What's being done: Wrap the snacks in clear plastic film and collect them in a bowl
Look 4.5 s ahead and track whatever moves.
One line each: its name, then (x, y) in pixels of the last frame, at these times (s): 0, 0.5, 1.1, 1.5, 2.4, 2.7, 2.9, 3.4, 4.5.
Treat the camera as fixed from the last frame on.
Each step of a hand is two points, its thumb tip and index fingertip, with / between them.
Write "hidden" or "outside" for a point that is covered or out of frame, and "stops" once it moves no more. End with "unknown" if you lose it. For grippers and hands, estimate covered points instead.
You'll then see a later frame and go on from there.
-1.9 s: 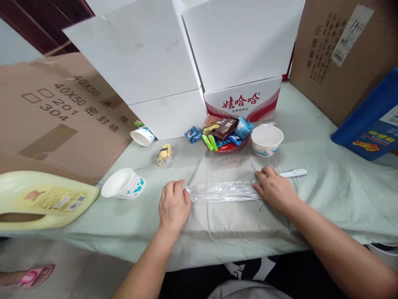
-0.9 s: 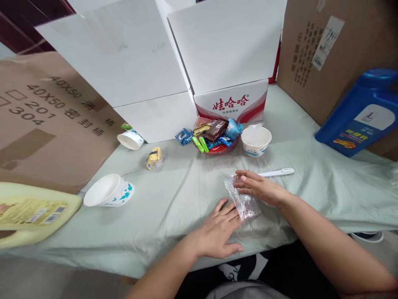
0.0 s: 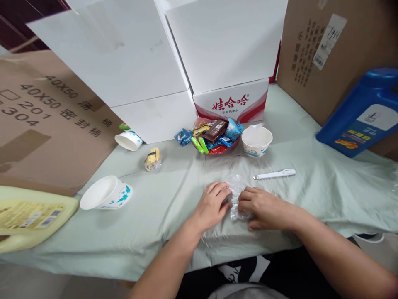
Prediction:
clear plastic film sheet: (236, 198) (241, 201) (240, 195) (238, 197) (257, 149) (263, 134) stops
clear plastic film sheet: (183, 138) (183, 138) (183, 138) (183, 138) (183, 138) (183, 138) hidden hidden (233, 189)
blue snack packets: (183, 137) (183, 137) (183, 137) (183, 137) (183, 137) (183, 137) hidden hidden (232, 193)
left hand: (229, 201)/(233, 195) (233, 206)/(237, 198) (235, 209)/(241, 205) (233, 204)/(238, 205) unknown
right hand: (246, 225)/(241, 214) (250, 220)/(246, 227) (244, 184)/(244, 184) (241, 202)/(236, 198) (244, 194)/(245, 190) (246, 196)/(246, 192) (246, 199)/(247, 194) (260, 186)/(257, 178) (253, 190)/(240, 186)

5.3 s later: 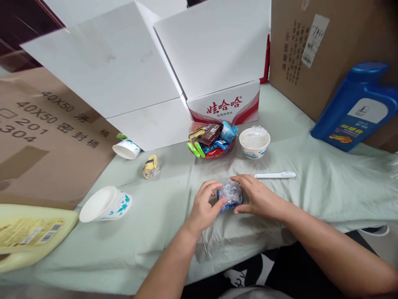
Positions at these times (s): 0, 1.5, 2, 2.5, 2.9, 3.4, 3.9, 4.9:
clear plastic film sheet: (230, 194) (213, 187) (223, 188) (234, 215) (236, 214) (234, 210) (230, 206) (219, 211)
blue snack packets: (229, 198) (232, 183) (232, 184) (232, 185) (233, 186) (234, 183) (200, 115) (205, 127)
left hand: (226, 197)/(225, 188) (192, 187)/(187, 179) (217, 203)/(224, 203) (218, 208)/(224, 208) (222, 198)/(222, 188) (235, 195)/(239, 169) (207, 123)/(200, 107) (197, 180)/(198, 171)
right hand: (235, 208)/(228, 179) (265, 168)/(263, 162) (248, 186)/(242, 185) (248, 207)/(252, 209) (246, 201)/(241, 168) (245, 203)/(241, 170) (244, 205)/(242, 175) (241, 217)/(235, 189)

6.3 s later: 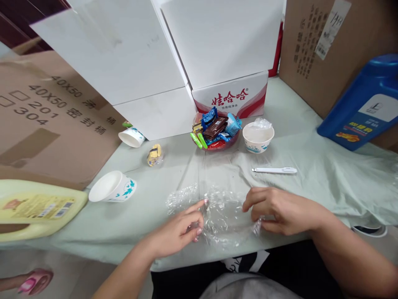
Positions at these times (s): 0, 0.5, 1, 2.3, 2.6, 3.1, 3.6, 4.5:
clear plastic film sheet: (221, 214) (224, 206) (226, 216) (220, 193) (221, 193) (234, 196) (225, 195) (225, 188)
white utility knife: (274, 170) (274, 170) (274, 170) (274, 170) (274, 170) (263, 170) (279, 171) (279, 171)
left hand: (200, 231)/(199, 236) (204, 228)/(202, 233) (209, 223)/(212, 227) (193, 186)/(192, 181) (188, 180)/(186, 175) (230, 216)/(232, 191) (198, 213)/(199, 192) (192, 187)/(193, 185)
right hand: (263, 223)/(257, 230) (264, 201)/(262, 207) (274, 233)/(265, 241) (249, 179)/(246, 169) (252, 182)/(249, 173) (262, 173)/(259, 165) (249, 212)/(245, 176) (258, 175)/(256, 178)

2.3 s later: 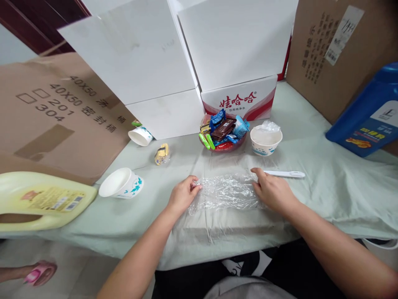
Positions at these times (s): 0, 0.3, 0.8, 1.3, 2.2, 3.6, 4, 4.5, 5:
clear plastic film sheet: (226, 194) (227, 194) (241, 198) (231, 196) (231, 190) (237, 209) (233, 193) (230, 186) (226, 182)
white utility knife: (284, 174) (284, 174) (271, 173) (286, 174) stops
left hand: (199, 186)/(198, 181) (195, 180)/(193, 175) (236, 217)/(239, 192) (204, 213)/(205, 192) (198, 187)/(199, 185) (256, 229)/(263, 227) (233, 201)/(235, 202) (223, 180)/(220, 184) (215, 176)/(212, 170)
right hand: (256, 181)/(253, 171) (258, 184)/(255, 175) (270, 175)/(267, 168) (256, 214)/(252, 178) (265, 178)/(263, 180) (260, 200)/(255, 200) (246, 205)/(234, 194) (241, 203)/(235, 179) (238, 208)/(232, 198)

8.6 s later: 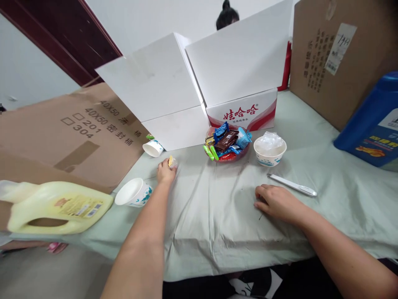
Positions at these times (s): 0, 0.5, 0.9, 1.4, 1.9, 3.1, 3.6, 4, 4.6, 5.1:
yellow snack packets: (172, 163) (233, 190) (233, 199) (235, 197) (235, 193) (238, 201) (229, 196) (236, 210) (229, 194) (233, 121)
clear plastic film sheet: (173, 164) (231, 189) (236, 197) (232, 194) (231, 191) (239, 216) (225, 224) (232, 227) (223, 216) (221, 211)
white utility knife: (292, 184) (279, 178) (284, 185) (295, 197) stops
left hand: (176, 166)/(171, 159) (229, 188)/(222, 181) (234, 201)/(232, 189) (221, 192)/(218, 185) (206, 192)/(211, 191) (236, 222)/(241, 222) (225, 191)/(229, 183) (233, 221)/(245, 202) (229, 201)/(230, 199) (233, 133)/(238, 123)
right hand: (257, 203)/(260, 201) (280, 182)/(280, 178) (253, 196)/(246, 190) (248, 198)/(246, 181) (264, 184)/(261, 185) (257, 218)/(257, 198) (257, 224)/(249, 186) (256, 222)/(249, 191) (252, 223)/(248, 194) (251, 225)/(247, 193)

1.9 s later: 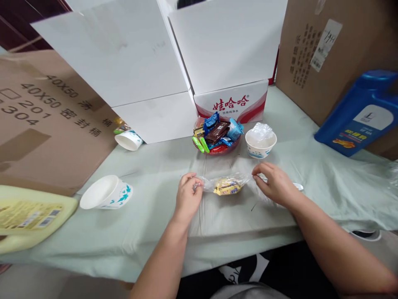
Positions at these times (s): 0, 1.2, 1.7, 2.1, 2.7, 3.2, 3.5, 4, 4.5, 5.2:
yellow snack packets: (228, 186) (232, 194) (222, 190) (230, 203) (222, 187) (226, 111) (228, 120) (222, 125) stops
clear plastic film sheet: (224, 184) (233, 209) (218, 218) (225, 221) (215, 210) (213, 205) (213, 205) (223, 193) (220, 196) (219, 190)
left hand: (197, 187)/(203, 185) (231, 216)/(236, 215) (218, 185)/(221, 176) (227, 214)/(238, 195) (223, 195)/(223, 193) (227, 124)/(231, 113) (230, 132)/(228, 111) (202, 207)/(200, 198) (184, 231)/(189, 233) (185, 185)/(179, 181)
right hand: (257, 176)/(253, 177) (250, 210)/(249, 190) (249, 215)/(241, 179) (249, 214)/(241, 184) (245, 215)/(240, 186) (244, 216)/(239, 186) (245, 217)/(239, 188) (246, 218)/(244, 185) unknown

